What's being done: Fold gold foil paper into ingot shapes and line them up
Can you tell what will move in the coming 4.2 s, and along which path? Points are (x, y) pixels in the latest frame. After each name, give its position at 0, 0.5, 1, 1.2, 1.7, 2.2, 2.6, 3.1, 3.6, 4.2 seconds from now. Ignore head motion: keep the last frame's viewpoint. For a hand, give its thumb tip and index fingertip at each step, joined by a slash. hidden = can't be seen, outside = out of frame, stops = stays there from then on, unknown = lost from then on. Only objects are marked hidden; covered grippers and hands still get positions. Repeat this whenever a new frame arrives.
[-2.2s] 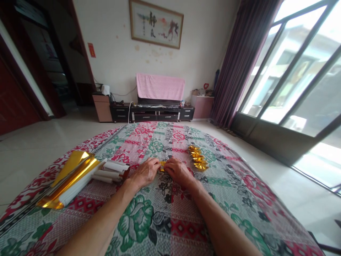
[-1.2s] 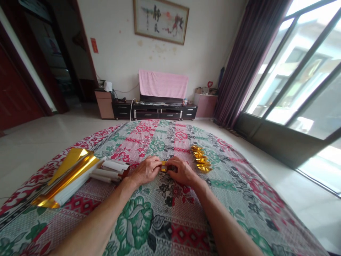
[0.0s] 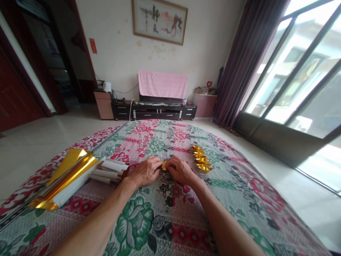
left hand: (159, 169)/(164, 168) (161, 167)/(165, 166) (161, 168)/(163, 170) (161, 168)/(162, 171) (159, 166)/(163, 167) (158, 163)/(163, 159) (158, 162)/(162, 160) (158, 162)/(163, 161) (158, 163)/(162, 161) (158, 164)/(164, 165)

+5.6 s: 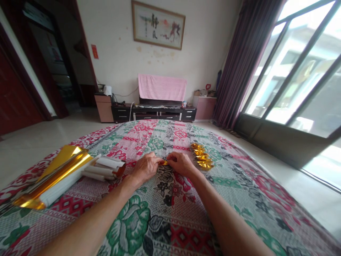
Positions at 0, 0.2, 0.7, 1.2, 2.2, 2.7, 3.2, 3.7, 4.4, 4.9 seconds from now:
small folded gold foil piece: (165, 162) (164, 162) (164, 162) (164, 162) (162, 163) (163, 163) (160, 164) (161, 163) (162, 159) (161, 156)
right hand: (170, 162)/(167, 161) (170, 161)/(166, 162) (169, 160)/(166, 162) (169, 160)/(166, 164) (168, 160)/(165, 163) (168, 161)/(166, 163) (164, 161)/(166, 163) (168, 160)/(166, 163) (167, 159)/(165, 162) (167, 156)/(163, 158)

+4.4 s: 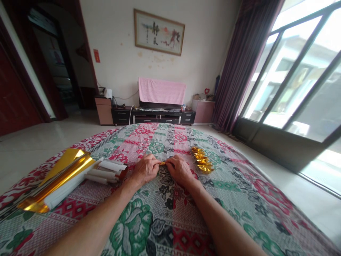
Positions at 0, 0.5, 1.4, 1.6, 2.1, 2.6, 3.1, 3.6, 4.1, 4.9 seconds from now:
left hand: (157, 164)/(161, 164) (158, 161)/(161, 160) (157, 160)/(160, 156) (156, 160)/(161, 157) (157, 162)/(162, 157) (158, 163)/(164, 158) (157, 161)/(162, 156) stops
right hand: (168, 163)/(166, 165) (168, 159)/(164, 162) (167, 159)/(164, 160) (168, 159)/(163, 161) (166, 160)/(161, 161) stops

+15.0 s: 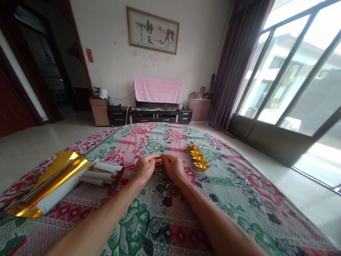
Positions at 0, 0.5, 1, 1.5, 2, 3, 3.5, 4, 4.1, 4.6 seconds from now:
small folded gold foil piece: (158, 159) (158, 159) (158, 160) (158, 159) (159, 157) (160, 154) (159, 155) (160, 156) (162, 158) (198, 171)
left hand: (154, 159)/(157, 154) (153, 159)/(158, 155) (153, 159)/(158, 156) (153, 159)/(157, 155) (154, 159)/(158, 158) (159, 159)/(160, 159) (159, 159)/(160, 158) (161, 161)/(161, 160) (163, 162)/(164, 161) (194, 173)/(194, 176)
right hand: (164, 157)/(159, 157) (164, 157)/(159, 157) (164, 157)/(159, 157) (164, 157)/(159, 157) (165, 159)/(160, 157) (165, 157)/(162, 158) (165, 157)/(162, 159) (166, 160)/(161, 161) (169, 161)/(164, 162) (210, 176)/(205, 170)

